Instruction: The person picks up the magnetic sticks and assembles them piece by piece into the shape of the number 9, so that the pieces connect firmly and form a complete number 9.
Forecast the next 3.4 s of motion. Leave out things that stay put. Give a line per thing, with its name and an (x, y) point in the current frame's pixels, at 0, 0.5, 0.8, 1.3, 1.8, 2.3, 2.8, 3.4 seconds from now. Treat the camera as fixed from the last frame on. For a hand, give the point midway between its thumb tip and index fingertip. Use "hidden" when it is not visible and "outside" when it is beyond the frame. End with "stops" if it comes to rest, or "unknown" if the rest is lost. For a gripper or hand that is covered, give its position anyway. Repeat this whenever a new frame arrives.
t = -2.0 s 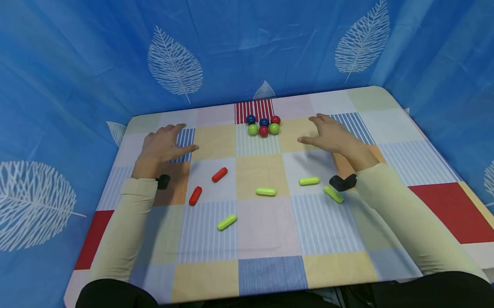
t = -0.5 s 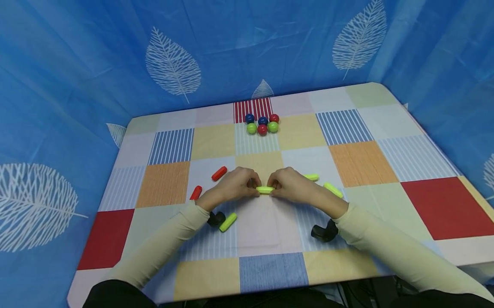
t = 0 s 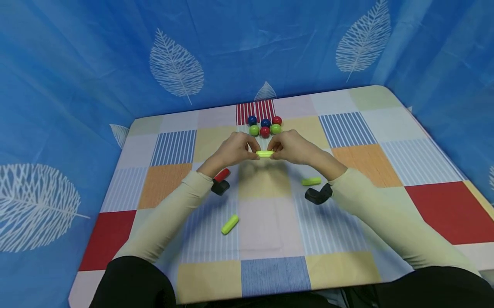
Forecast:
green magnetic ball: (276, 129) (276, 129) (276, 129) (274, 129) (283, 130) (311, 139) (297, 148) (279, 154)
right hand: (272, 156) (272, 155) (274, 145) (276, 129) (285, 129) (314, 137) (297, 148) (278, 154)

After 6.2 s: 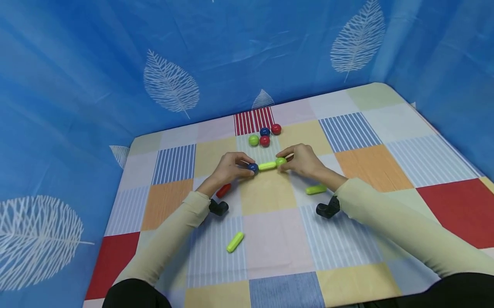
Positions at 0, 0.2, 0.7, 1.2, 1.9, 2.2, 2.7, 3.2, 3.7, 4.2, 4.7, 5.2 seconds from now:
red magnetic stick: (224, 190) (224, 190) (224, 190) (226, 189) (252, 189) (253, 184) stops
green magnetic ball: (254, 140) (254, 140) (254, 140) (254, 140) (254, 140) (254, 140) (254, 140) (254, 140) (254, 140) (254, 140) (255, 140) (233, 147)
left hand: (256, 169) (255, 168) (227, 184) (228, 192) (254, 191) (255, 187) (255, 183) (256, 183) (256, 183) (247, 138) (257, 138) (234, 146)

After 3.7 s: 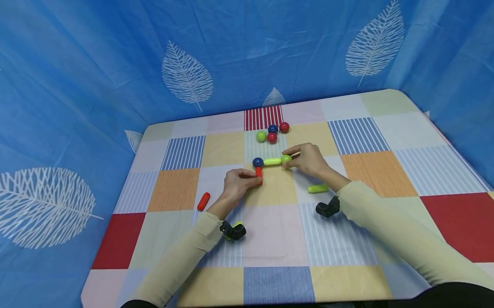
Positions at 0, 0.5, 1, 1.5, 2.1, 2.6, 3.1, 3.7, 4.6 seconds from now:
green magnetic ball: (261, 136) (261, 136) (263, 137) (242, 142) (247, 186) (260, 191) (260, 191) (260, 190) (266, 192)
left hand: (261, 178) (255, 134) (266, 135) (242, 141) (249, 186) (263, 191) (262, 192) (262, 191) (269, 195)
right hand: (285, 160) (285, 161) (287, 161) (286, 160) (286, 160) (287, 158) (265, 172) (259, 176) (263, 181)

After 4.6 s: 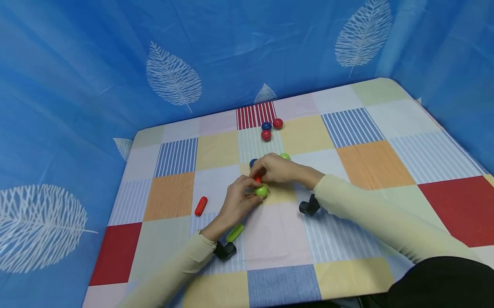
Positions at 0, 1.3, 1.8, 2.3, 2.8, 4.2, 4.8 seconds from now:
red magnetic stick: (201, 206) (201, 206) (201, 206) (200, 205) (199, 205) (282, 188) (273, 191)
left hand: (264, 195) (264, 193) (261, 193) (221, 191) (203, 206) (287, 191) (277, 192)
right hand: (257, 181) (282, 161) stops

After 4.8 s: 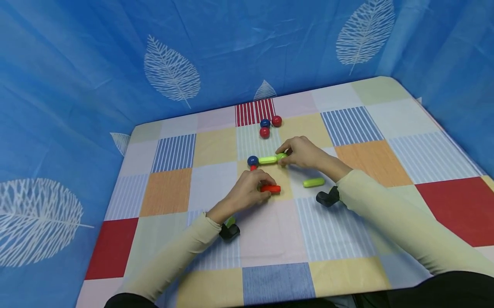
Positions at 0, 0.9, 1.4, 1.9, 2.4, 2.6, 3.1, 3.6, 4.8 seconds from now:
lime green magnetic stick: (313, 182) (313, 182) (312, 184) (291, 179) (285, 175) stops
red magnetic ball: (276, 121) (276, 121) (276, 121) (276, 121) (276, 121) (276, 121) (276, 121) (276, 121) (303, 137)
left hand: (275, 191) (264, 190) (260, 190) (260, 191) (259, 190) (259, 190) (259, 191) (259, 192) (256, 193)
right hand: (279, 158) (285, 153) (311, 186) (294, 178) (289, 174) (288, 171) (287, 170) (292, 134) (304, 138)

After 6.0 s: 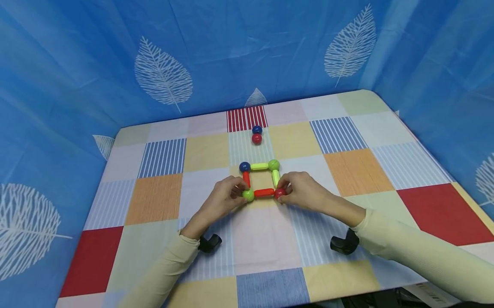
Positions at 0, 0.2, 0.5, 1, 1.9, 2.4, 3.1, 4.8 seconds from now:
lime green magnetic stick: (329, 199) (329, 199) (329, 199) (329, 199) (329, 199) (329, 199) (330, 204) (282, 206)
right hand: (280, 196) (281, 196) (281, 197) (281, 196) (278, 173) (277, 175) (331, 202) (286, 205)

